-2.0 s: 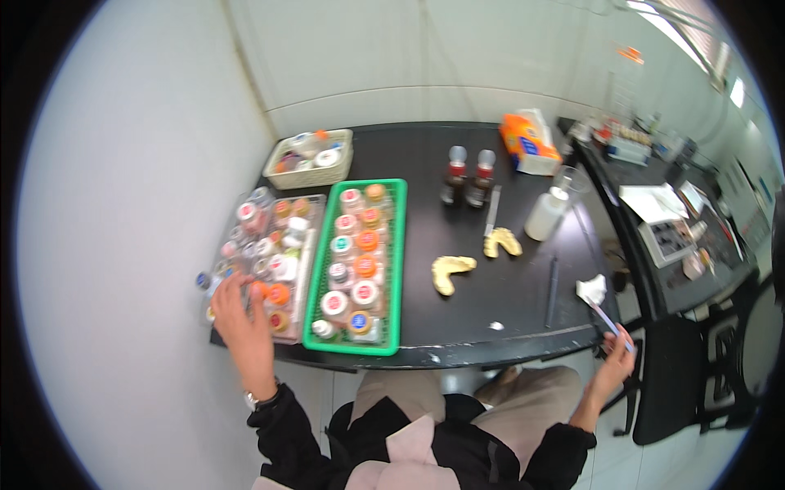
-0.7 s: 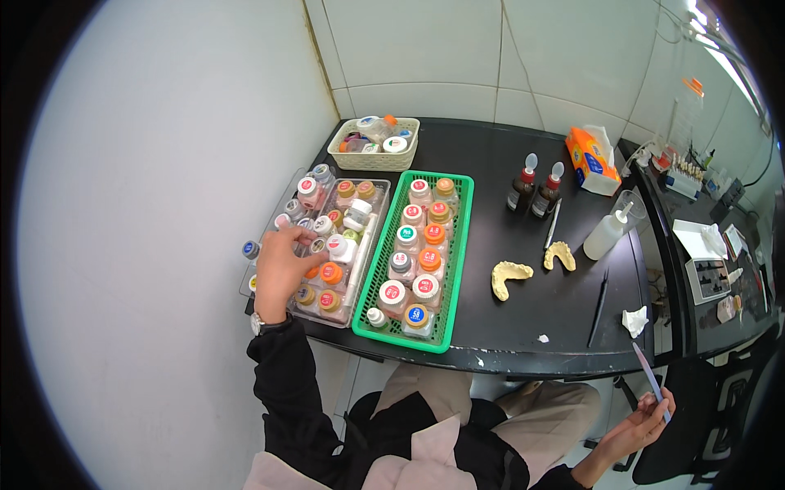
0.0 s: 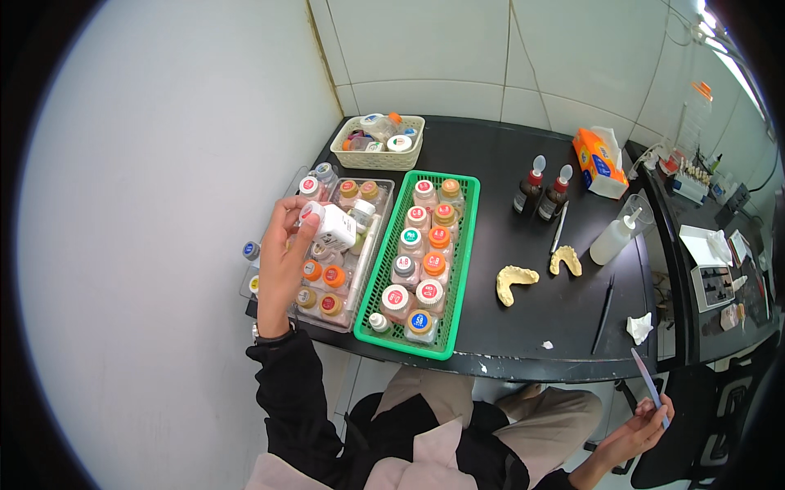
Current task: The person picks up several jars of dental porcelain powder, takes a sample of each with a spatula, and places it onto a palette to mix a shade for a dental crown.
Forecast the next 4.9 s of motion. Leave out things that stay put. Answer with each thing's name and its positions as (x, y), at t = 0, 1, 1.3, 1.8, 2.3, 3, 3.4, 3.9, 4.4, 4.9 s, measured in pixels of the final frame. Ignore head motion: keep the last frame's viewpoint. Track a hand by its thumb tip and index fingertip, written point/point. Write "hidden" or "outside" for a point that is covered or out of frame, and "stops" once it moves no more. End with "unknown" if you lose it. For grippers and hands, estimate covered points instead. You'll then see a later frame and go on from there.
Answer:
lavender spatula: (650, 386) (598, 374) (527, 404) (548, 416) (631, 412) (637, 416) (634, 418) (626, 420) (512, 403) (505, 408)
square white jar with red lid label: (329, 225) (467, 366) (503, 390) (513, 389) (410, 323) (349, 244) stops
small round jar with white flip cap: (361, 216) (361, 216) (361, 216) (361, 216) (361, 216) (361, 216) (361, 216) (352, 212) (492, 365) (488, 369)
left hand: (313, 215)/(313, 207) (456, 369)/(457, 329) (493, 402)/(495, 361) (502, 391)/(512, 362) (375, 289)/(427, 291) (355, 239)/(341, 233) (358, 217)/(342, 211) (363, 227)/(344, 206) (491, 378)/(495, 340) (493, 384)/(498, 351)
right hand: (666, 409)/(666, 393) (585, 400)/(577, 385) (498, 404)/(521, 372) (513, 417)/(518, 378) (619, 404)/(619, 368) (643, 397)/(636, 382) (639, 399)/(632, 386) (624, 399)/(612, 395) (482, 387)/(508, 340) (494, 376)/(506, 345)

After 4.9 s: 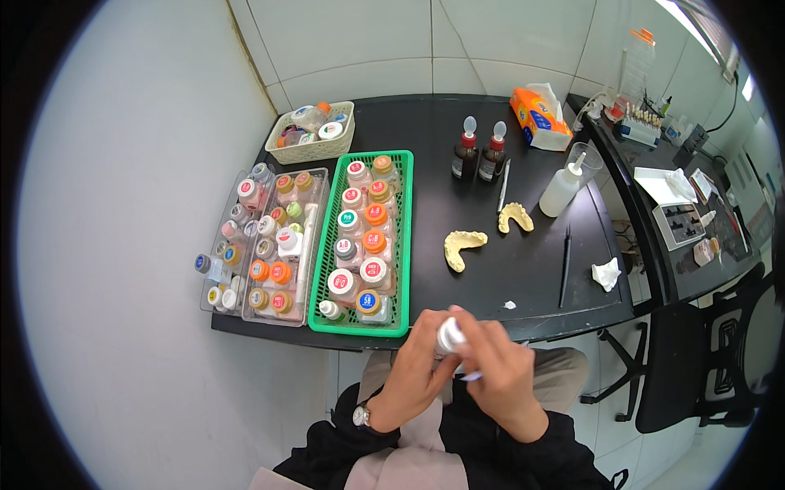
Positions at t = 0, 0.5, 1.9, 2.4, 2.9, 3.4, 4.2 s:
lavender spatula: (473, 376) (569, 321) (492, 366) (494, 364) (493, 363) (493, 368) (506, 364)
left hand: (460, 353)/(456, 319) (477, 346)/(475, 320) (482, 344)/(467, 343) unknown
right hand: (456, 344)/(461, 311) (558, 322)/(545, 317) (483, 365)/(498, 357) (486, 363)/(500, 356) (482, 362)/(498, 353) (482, 370)/(495, 364) (497, 377)/(513, 363)

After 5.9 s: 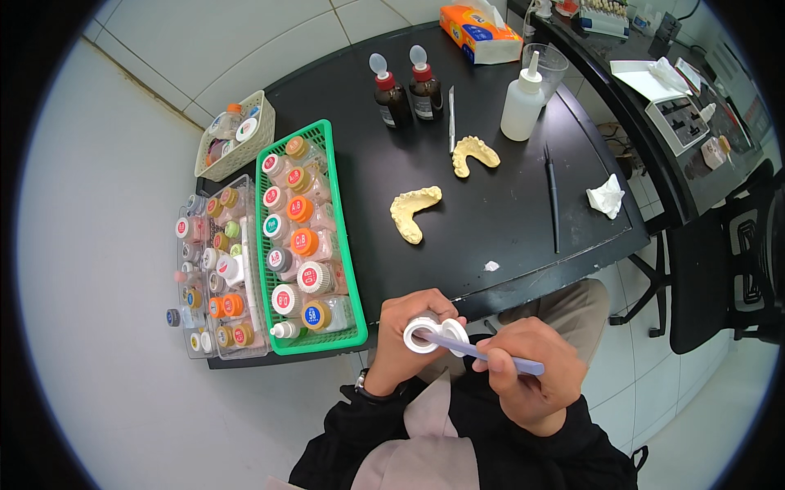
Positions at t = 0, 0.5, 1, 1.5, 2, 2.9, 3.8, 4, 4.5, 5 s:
lavender spatula: (481, 352) (477, 357) (529, 343) (548, 283) (516, 317) (541, 299) (550, 285) (549, 283) (580, 275) (547, 281)
small round jar with white flip cap: (423, 334) (423, 334) (428, 324) (409, 303) (413, 300) (441, 300) (251, 327) (168, 267) (221, 241) (217, 248)
left hand: (468, 323)/(449, 323) (467, 322)/(447, 322) (466, 308)/(446, 312) (450, 285)/(428, 289) (456, 286)/(431, 284) (466, 313)/(431, 265) (273, 323)/(260, 295) (186, 255)/(173, 238) (237, 242)/(217, 230) (221, 253)/(203, 242)
right hand: (472, 354)/(485, 344) (465, 357)/(480, 346) (573, 340)/(553, 334) (569, 286)/(563, 282) (516, 353)/(520, 339) (553, 312)/(553, 303) (581, 297)/(568, 286) (582, 295)/(567, 283) (617, 288)/(599, 277) (580, 284)/(565, 278)

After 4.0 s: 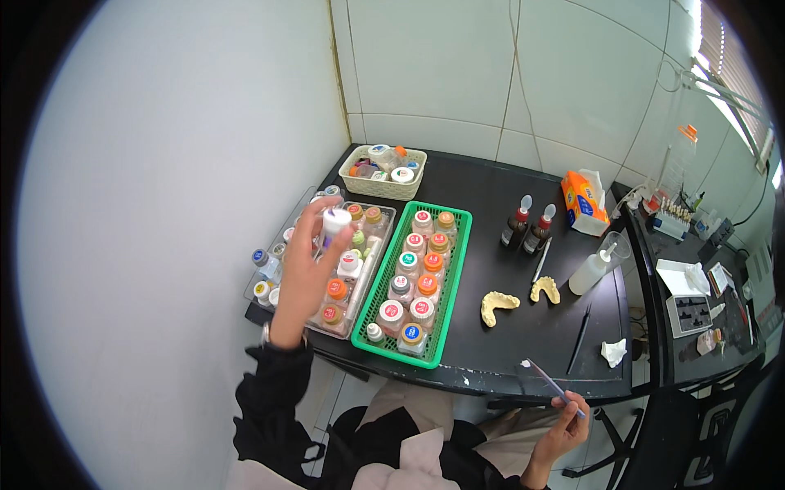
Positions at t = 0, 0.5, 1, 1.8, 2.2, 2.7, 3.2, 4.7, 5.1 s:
lavender spatula: (557, 388) (578, 391) (554, 388) (556, 389) (554, 391) (552, 395) (619, 391) (641, 409) (599, 408)
small round jar with white flip cap: (334, 228) (345, 238) stops
clear powder jar with gold cap: (374, 219) (374, 219) (374, 219) (374, 219) (374, 219) (374, 219) (374, 219) (377, 208) (424, 249)
left hand: (351, 232)/(341, 211) (354, 247)/(344, 227) (346, 247)/(336, 228) (475, 421)/(479, 414) (479, 423)/(483, 416) (487, 433)/(482, 428) (490, 435)/(486, 432) (378, 210)/(370, 193) (423, 244)/(408, 221)
right hand: (576, 402)/(568, 393) (599, 406)/(589, 398) (575, 397)/(566, 392) (577, 397)/(569, 392) (577, 399)/(566, 395) (560, 409)/(562, 403) (615, 407)/(620, 398) (651, 429)/(648, 421) (597, 403)/(582, 404)

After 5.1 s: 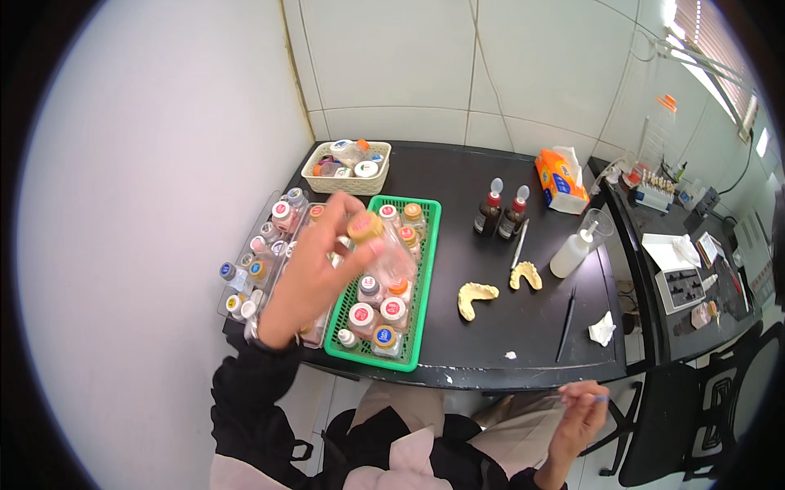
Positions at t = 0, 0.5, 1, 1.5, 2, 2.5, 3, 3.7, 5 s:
lavender spatula: (591, 397) (574, 400) (558, 409) (538, 419) (609, 418) (540, 414) (527, 404) (532, 401) (563, 383)
clear powder jar with gold cap: (381, 249) (319, 192) (480, 399) (502, 396) (496, 387) (481, 386) (486, 393) (489, 393) (461, 347)
left hand: (379, 244)/(363, 220) (324, 186)/(305, 181) (491, 411)/(471, 367) (510, 414)/(510, 377) (503, 404)/(513, 368) (493, 399)/(499, 375) (492, 403)/(502, 378) (493, 402)/(503, 377) (479, 352)/(474, 333)
right hand: (589, 392)/(573, 394) (567, 390)/(556, 394) (486, 407)/(499, 375) (523, 395)/(533, 376) (613, 414)/(601, 407) (544, 415)/(543, 410) (514, 398)/(519, 396) (528, 393)/(529, 395) (589, 389)/(576, 387)

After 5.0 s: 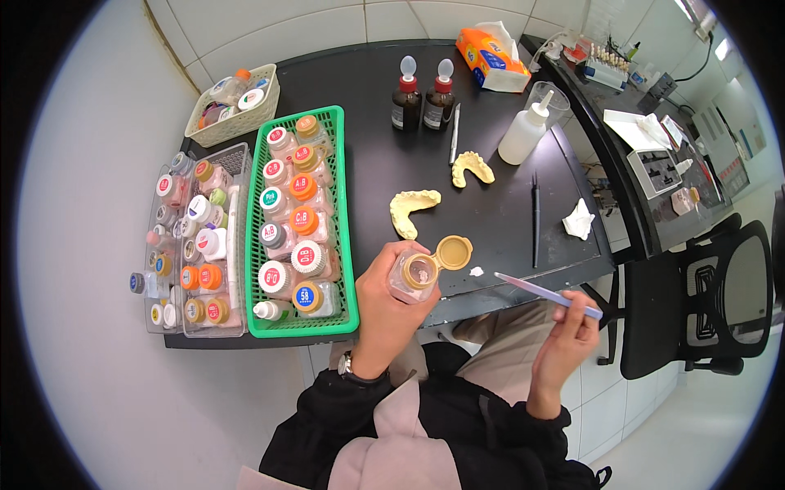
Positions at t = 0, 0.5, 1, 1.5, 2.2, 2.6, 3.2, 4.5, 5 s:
lavender spatula: (549, 295) (505, 319) (509, 317) (507, 318) (526, 302) (521, 300) (521, 299) (527, 303) (592, 280)
clear powder jar with gold cap: (413, 276) (408, 285) (415, 274) (406, 283) (410, 286) (381, 347) (183, 321) (226, 169) (226, 169)
left hand: (437, 279)/(424, 256) (446, 289)/(415, 254) (444, 296)/(410, 245) (439, 298)/(391, 233) (427, 299)/(409, 258) (389, 388)/(350, 311) (183, 334)/(134, 287) (212, 184)/(209, 159) (198, 185)/(190, 169)
right hand: (583, 299)/(565, 297) (501, 340)/(510, 325) (501, 341)/(512, 323) (501, 339)/(512, 323) (544, 312)/(535, 303) (539, 308)/(532, 300) (544, 307)/(534, 299) (555, 314)/(544, 307) (593, 300)/(591, 289)

